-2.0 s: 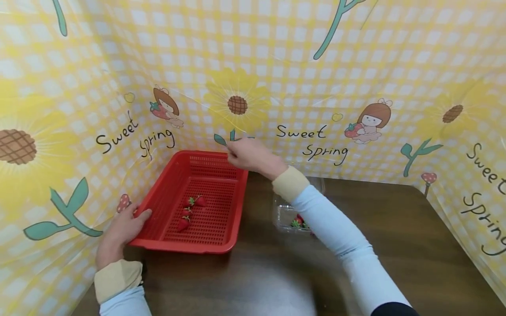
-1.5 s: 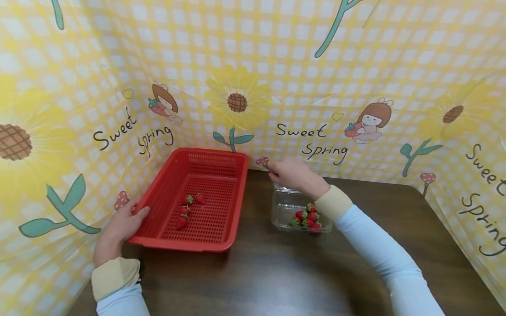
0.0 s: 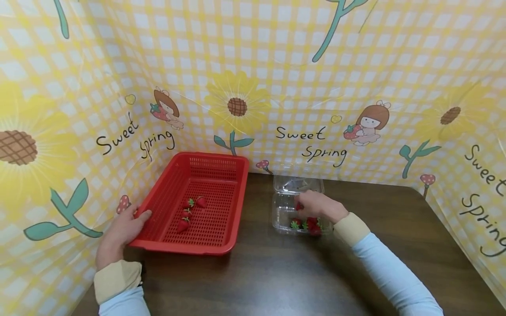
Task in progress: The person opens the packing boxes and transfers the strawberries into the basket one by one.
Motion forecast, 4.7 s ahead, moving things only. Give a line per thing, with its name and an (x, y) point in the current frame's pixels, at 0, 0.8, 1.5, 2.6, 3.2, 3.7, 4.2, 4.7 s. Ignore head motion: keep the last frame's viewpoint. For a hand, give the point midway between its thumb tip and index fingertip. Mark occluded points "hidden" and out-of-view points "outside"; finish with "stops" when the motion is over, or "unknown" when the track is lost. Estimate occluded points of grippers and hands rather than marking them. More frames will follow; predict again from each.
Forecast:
red strawberry: (300, 206) (279, 177) (228, 159) hidden hidden (213, 210) stops
right hand: (291, 212) (266, 182) (216, 167) (188, 195) (186, 207) (177, 179) (200, 161) (253, 167)

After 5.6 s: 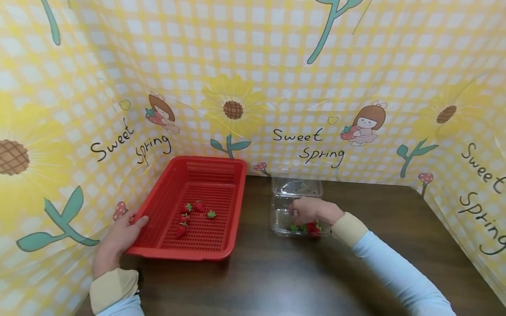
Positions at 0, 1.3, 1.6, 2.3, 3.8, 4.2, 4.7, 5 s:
red strawberry: (295, 227) (288, 202) (271, 193) (226, 187) hidden hidden (199, 217) (199, 217)
right hand: (285, 219) (275, 209) (258, 199) (215, 193) (190, 214) (189, 215) (177, 197) (189, 185)

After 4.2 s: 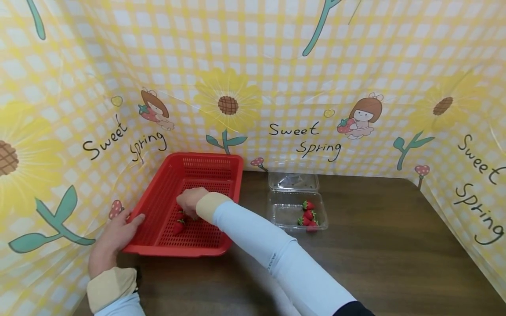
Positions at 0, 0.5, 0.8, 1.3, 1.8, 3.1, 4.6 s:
red strawberry: (304, 221) (304, 221) (304, 221) (304, 221) (304, 221) (303, 221) (233, 175)
right hand: (186, 213) (173, 194) (185, 182) (222, 174) (259, 188) (296, 220) (221, 181)

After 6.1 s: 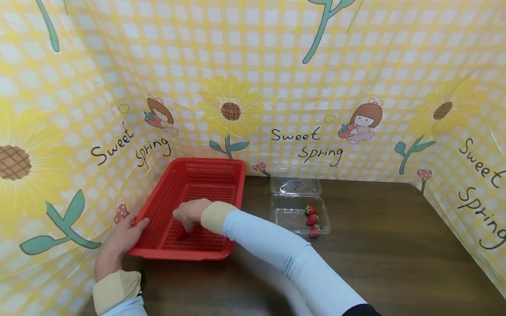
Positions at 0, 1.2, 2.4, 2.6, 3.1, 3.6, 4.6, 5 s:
red strawberry: (310, 210) (310, 210) hidden hidden hidden (309, 212) (257, 184) (230, 195)
right hand: (182, 226) (196, 191) (291, 202) (296, 208) (297, 211) (297, 209) (245, 188) (221, 199)

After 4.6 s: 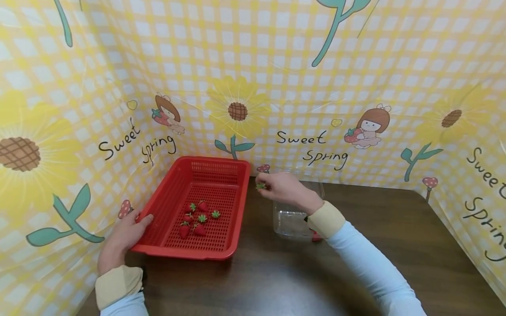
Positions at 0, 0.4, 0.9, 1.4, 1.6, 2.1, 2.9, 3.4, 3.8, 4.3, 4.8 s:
red strawberry: (262, 185) (234, 195) hidden hidden hidden (211, 229) stops
red strawberry: (315, 224) (315, 224) (315, 224) (315, 224) (315, 224) (315, 224) (315, 224) (314, 224) (314, 224) (314, 225) (294, 198)
right hand: (250, 189) (225, 198) (205, 218) (201, 228) (201, 231) (203, 221) (280, 195) (302, 220) (300, 219) (303, 219) (285, 201)

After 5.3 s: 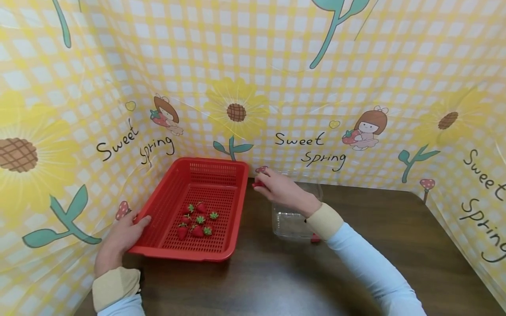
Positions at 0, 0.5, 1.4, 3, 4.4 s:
red strawberry: (259, 183) (230, 180) hidden (213, 214) (213, 214)
right hand: (247, 188) (218, 186) (205, 200) (272, 185) (309, 230)

